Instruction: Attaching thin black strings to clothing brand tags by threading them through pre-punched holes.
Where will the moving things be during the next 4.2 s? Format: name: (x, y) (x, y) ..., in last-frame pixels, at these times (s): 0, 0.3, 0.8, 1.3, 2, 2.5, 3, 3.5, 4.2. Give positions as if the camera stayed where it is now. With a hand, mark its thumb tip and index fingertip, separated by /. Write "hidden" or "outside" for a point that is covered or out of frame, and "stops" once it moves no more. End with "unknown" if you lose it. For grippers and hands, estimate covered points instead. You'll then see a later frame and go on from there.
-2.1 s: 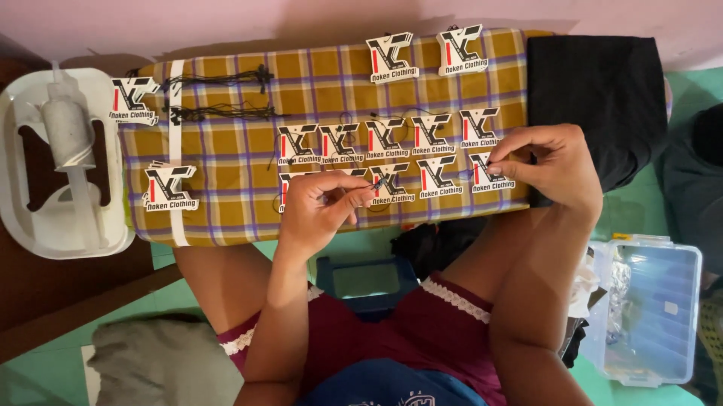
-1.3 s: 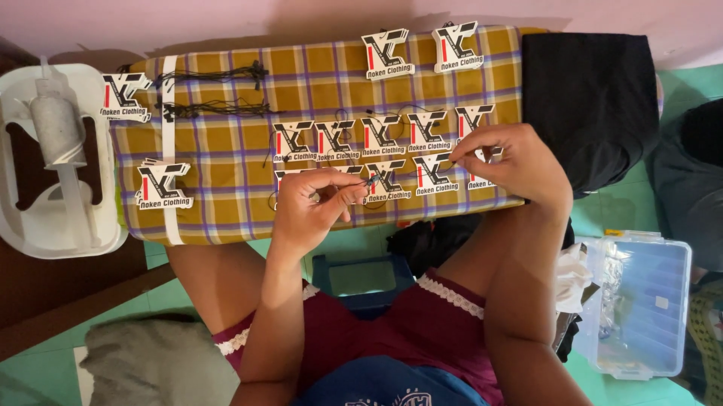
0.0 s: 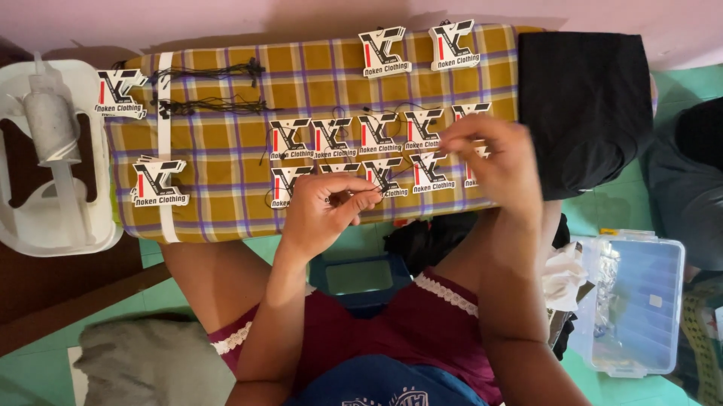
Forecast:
thin black string: (409, 168) (447, 165) (465, 165) (466, 177) (430, 175) (437, 170) (433, 176) (439, 170) (440, 169)
right hand: (439, 146)/(437, 143) (558, 123)/(544, 128) (549, 136)/(562, 126) (550, 164)/(559, 150) (479, 166)/(477, 147) (498, 163)/(487, 152) (485, 169)/(480, 151) (496, 153)/(499, 140) (500, 148)/(498, 140)

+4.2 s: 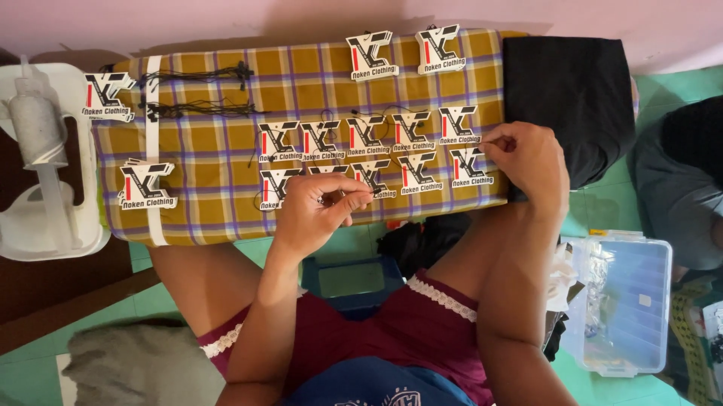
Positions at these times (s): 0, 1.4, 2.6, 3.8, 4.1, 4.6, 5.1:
thin black string: (427, 171) (429, 168) (358, 133) (377, 123) (353, 128) (304, 148) (269, 193)
left hand: (369, 196)/(370, 195) (387, 202)/(392, 198) (240, 142)/(250, 157) (244, 144)/(254, 162) (232, 145)/(239, 150) (231, 144)/(230, 138) (262, 185)/(260, 174)
right hand: (486, 151)/(485, 142) (470, 134)/(472, 132) (475, 122)/(468, 116) (516, 103)/(509, 97) (471, 114)/(466, 110) (382, 145)/(374, 141) (281, 204)/(279, 206)

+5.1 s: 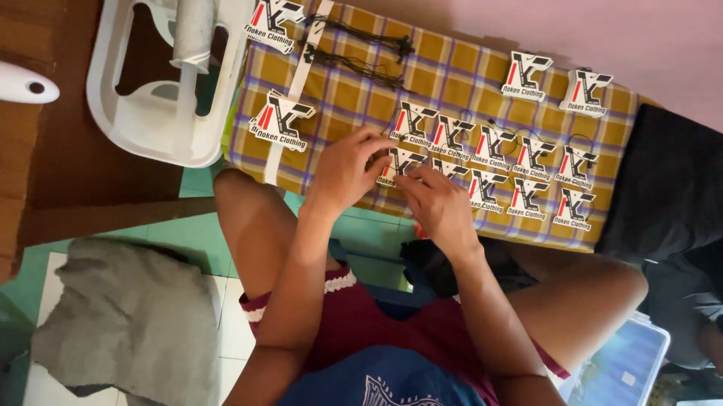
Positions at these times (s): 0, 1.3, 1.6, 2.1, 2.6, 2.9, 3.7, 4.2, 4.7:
white Noken Clothing tag: (401, 168) (387, 165) (390, 161) (382, 167) (382, 174) (382, 176) (379, 179) (375, 174) (381, 166)
left hand: (394, 159)/(394, 149) (379, 161)/(379, 144) (390, 155)/(395, 140) (384, 162)/(396, 146) (390, 172)/(395, 151) (393, 177)/(396, 155) (390, 177)/(393, 158) (381, 176)/(388, 167) (384, 170)/(388, 157)
right hand: (402, 183)/(397, 184) (392, 230)/(380, 232) (389, 174)/(382, 176) (396, 162)/(397, 166) (399, 165)/(394, 167) (399, 166)/(397, 166) (395, 166)/(402, 160) (389, 171)/(397, 159) (397, 164)/(404, 153)

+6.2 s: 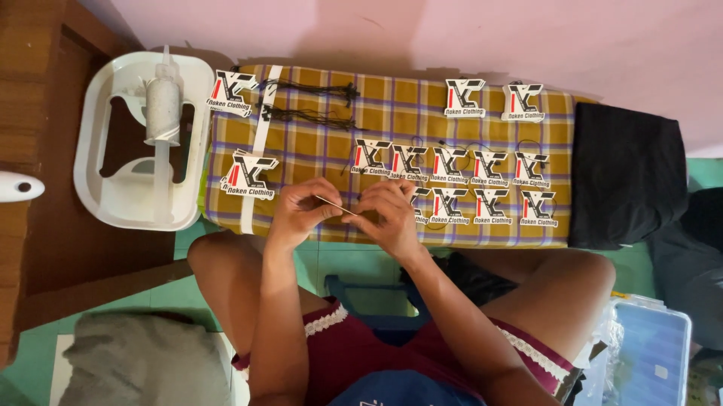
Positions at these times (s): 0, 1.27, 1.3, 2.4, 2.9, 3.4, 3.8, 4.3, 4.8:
thin black string: (348, 214) (439, 205) (437, 205) (421, 198) (390, 214) (372, 223) (357, 237) (367, 230) (356, 192)
white Noken Clothing tag: (336, 206) (426, 182) (426, 183) (385, 179) (355, 228) (334, 219) (336, 208) (336, 210) (352, 227)
left hand: (347, 211)/(341, 206) (440, 189)/(436, 174) (440, 188)/(437, 172) (397, 180)/(388, 162) (356, 226)/(348, 224) (327, 214)/(316, 209) (345, 192)/(339, 185) (332, 194)/(338, 183) (340, 228)/(328, 244)
right hand: (342, 217)/(355, 212) (446, 212)/(443, 216) (446, 210)/(444, 213) (441, 219)/(443, 220) (405, 214)/(409, 215) (387, 221)/(391, 222) (364, 261)/(369, 253) (379, 245)/(387, 240) (360, 181)/(370, 180)

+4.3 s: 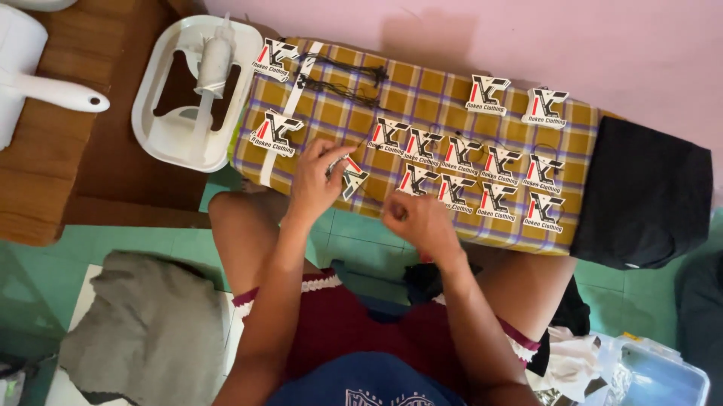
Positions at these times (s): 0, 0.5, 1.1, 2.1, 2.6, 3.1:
thin black string: (374, 201) (369, 162) (344, 148) (370, 206) (356, 216) (358, 216)
white Noken Clothing tag: (348, 176) (360, 195) (354, 182) (349, 178) (357, 181) (354, 181)
left hand: (347, 161)/(355, 151) (349, 194)/(336, 206) (345, 184)/(351, 182) (337, 183)/(355, 183) (345, 183)/(356, 184) (342, 183)/(358, 177)
right hand: (383, 216)/(391, 214) (374, 152)/(384, 153) (337, 129)/(343, 126) (377, 229)/(387, 226) (354, 236)/(359, 235) (362, 233)/(363, 231)

